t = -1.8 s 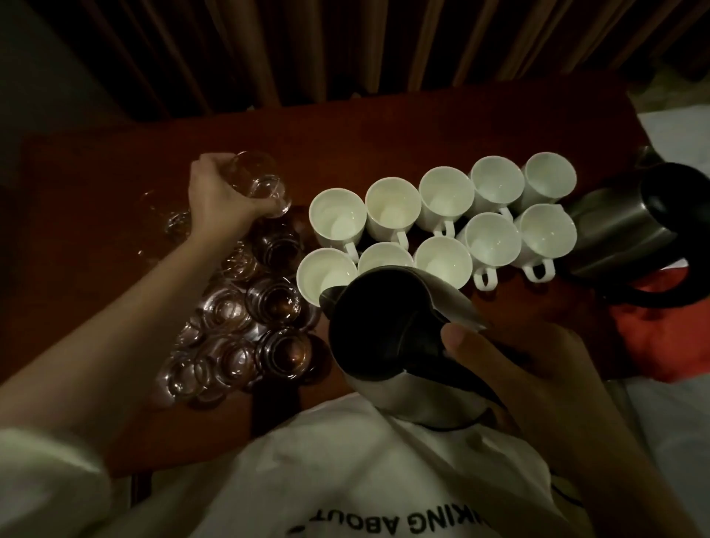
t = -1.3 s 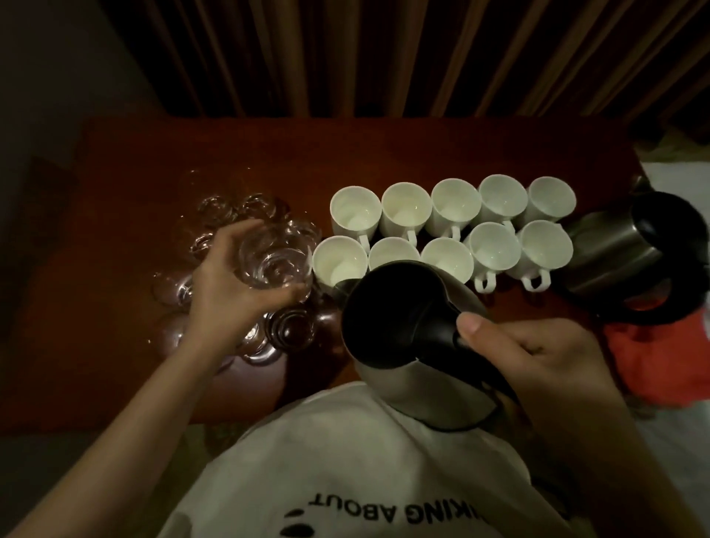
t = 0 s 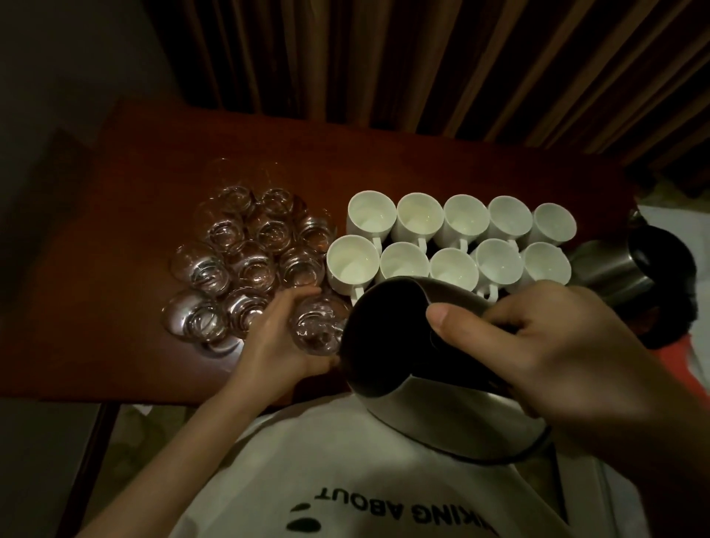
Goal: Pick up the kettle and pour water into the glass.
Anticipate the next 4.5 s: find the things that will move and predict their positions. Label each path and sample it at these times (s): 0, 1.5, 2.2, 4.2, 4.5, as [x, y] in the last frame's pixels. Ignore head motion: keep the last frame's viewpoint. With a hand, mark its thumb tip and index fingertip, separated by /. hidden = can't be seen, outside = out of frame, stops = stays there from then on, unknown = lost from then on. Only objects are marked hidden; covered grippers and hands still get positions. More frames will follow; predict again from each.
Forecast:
steel kettle with black lid: [427, 361] [415, 327] [427, 238] [398, 226] [410, 212]
clear drinking glass: [319, 324] [300, 292] [312, 169] [320, 190] [320, 190]
clear drinking glass: [275, 195] [275, 195] hidden [273, 158] [290, 194]
left hand: [342, 365]/[321, 292] [337, 339]/[309, 263] [330, 192]/[302, 141] [296, 177]/[267, 126] [315, 220]/[283, 156]
right hand: [415, 318]/[495, 367] [434, 304]/[515, 366] [490, 216]/[484, 271] [451, 203]/[465, 282] [468, 176]/[504, 261]

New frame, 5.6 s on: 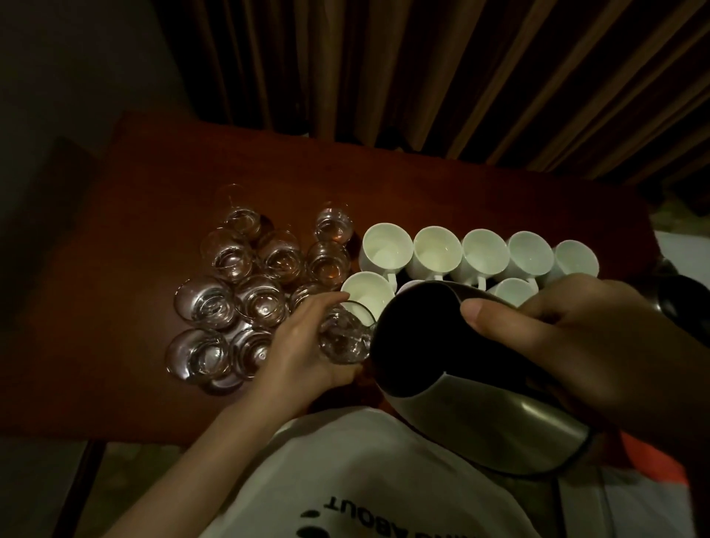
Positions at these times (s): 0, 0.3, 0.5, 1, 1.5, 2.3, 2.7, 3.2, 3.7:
steel kettle with black lid: [460, 372] [455, 376] [454, 377] [448, 369] [428, 341] hidden hidden hidden hidden
clear drinking glass: [346, 332] [344, 332] [343, 333] [335, 330] [303, 292] hidden hidden hidden [284, 221]
left hand: [364, 373]/[351, 299] [366, 373]/[349, 297] [360, 372]/[344, 299] [360, 372]/[341, 296] [332, 325]/[301, 253] unknown
right hand: [447, 288]/[530, 377] [443, 307]/[513, 378] [450, 323]/[510, 390] [425, 312]/[505, 376] [460, 308]/[512, 377] unknown

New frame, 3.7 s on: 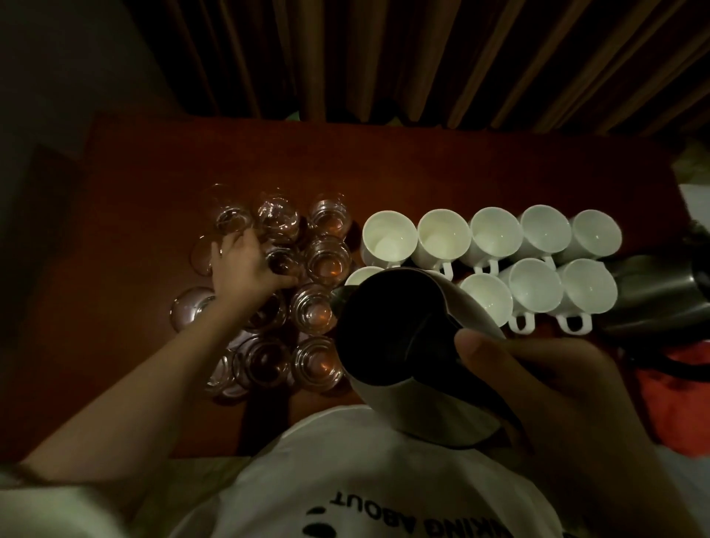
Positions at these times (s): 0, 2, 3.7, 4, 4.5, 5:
steel kettle with black lid: hidden hidden hidden [391, 349] [412, 349] [414, 352]
clear drinking glass: [280, 262] hidden hidden [283, 284] [267, 236] [277, 258]

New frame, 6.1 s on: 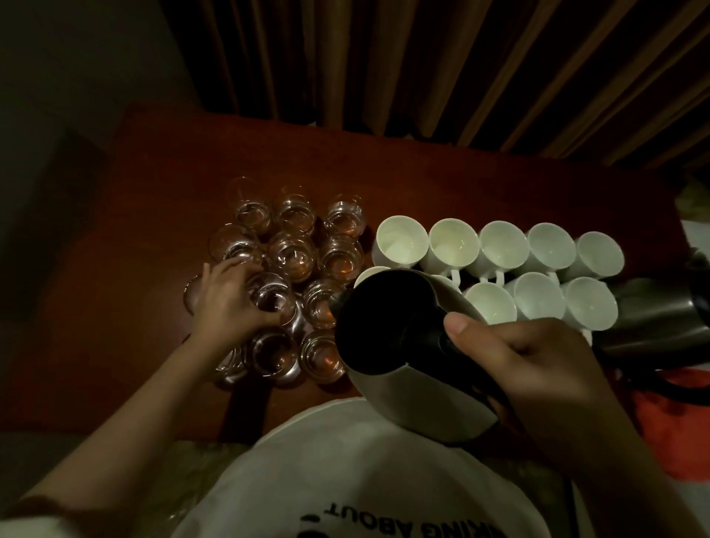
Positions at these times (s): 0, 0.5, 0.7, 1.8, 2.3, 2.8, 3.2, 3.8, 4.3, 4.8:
steel kettle with black lid: [413, 349] [405, 352] [403, 351] [418, 382] [420, 369] [421, 359] [423, 352] [415, 342] [410, 373] [386, 421]
clear drinking glass: [271, 296] [273, 298] [267, 291] [319, 319] [326, 324] [328, 324] [307, 306] [261, 284] [273, 298] [273, 302]
left hand: [287, 313]/[260, 265] [294, 311]/[249, 277] [288, 311]/[250, 263] [346, 356]/[328, 281] [350, 363]/[335, 285] [352, 363]/[337, 287] [336, 344]/[308, 268] [289, 304]/[248, 254] [296, 312]/[259, 262] [297, 374]/[257, 316]
right hand: [443, 321]/[502, 386] [432, 322]/[496, 387] [428, 321]/[492, 384] [436, 289]/[439, 370] unknown

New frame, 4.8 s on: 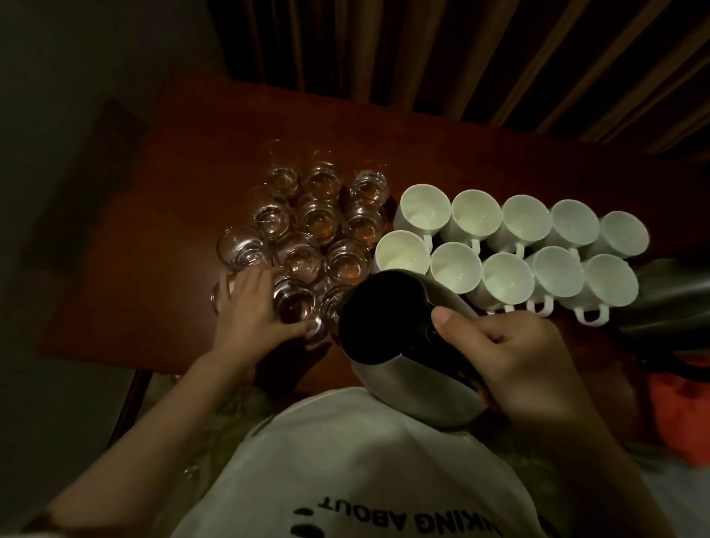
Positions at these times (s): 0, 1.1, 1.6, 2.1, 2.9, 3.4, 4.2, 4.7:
steel kettle with black lid: [408, 344] [377, 401] [381, 409] [379, 415] [376, 383] [383, 373] [366, 387] [349, 421]
clear drinking glass: [294, 303] [305, 343] [310, 349] [311, 354] [292, 325] [296, 314] stops
clear drinking glass: [225, 297] [225, 297] [225, 297] [225, 297] [225, 297] [225, 297] [233, 311] [267, 365]
left hand: [319, 323]/[284, 269] [320, 370]/[307, 309] [323, 378]/[307, 315] [325, 387]/[309, 325] [313, 348]/[280, 295] [316, 334]/[281, 276] [261, 324]/[220, 287] [299, 389]/[259, 336]
right hand: [422, 309]/[485, 369] [355, 346]/[412, 401] [350, 348]/[431, 398] [347, 340]/[437, 385] [380, 346]/[428, 403] [388, 341]/[442, 399] [373, 353]/[421, 412] [328, 385]/[394, 424]

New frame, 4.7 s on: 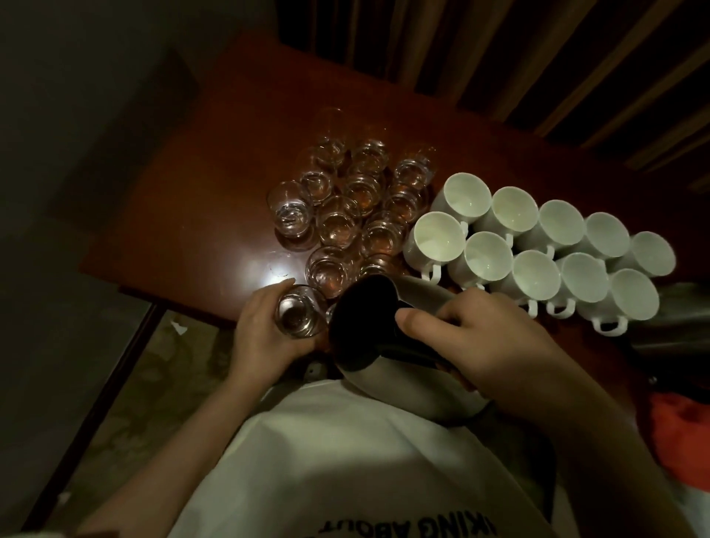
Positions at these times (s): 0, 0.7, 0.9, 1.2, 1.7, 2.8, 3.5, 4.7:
steel kettle with black lid: [399, 347] [433, 373] [436, 371] [437, 364] [422, 339] [428, 330] [441, 319] [462, 335]
clear drinking glass: [301, 311] [334, 330] [338, 331] [338, 329] [320, 321] [284, 253] stops
clear drinking glass: [291, 210] [291, 210] [291, 210] [291, 210] [291, 210] [291, 210] [280, 198] [328, 318]
left hand: [325, 339]/[295, 284] [350, 359]/[331, 298] [355, 361]/[337, 297] [357, 361]/[338, 299] [342, 353]/[315, 297] [300, 269]/[270, 225] [303, 219]/[264, 178] [348, 358]/[333, 284]
right hand: [387, 309]/[438, 359] [385, 306]/[447, 352] [386, 307]/[450, 351] [387, 300]/[451, 342] [436, 310]/[496, 365] [449, 309]/[501, 364] [463, 302]/[510, 353] [493, 327]/[512, 373]

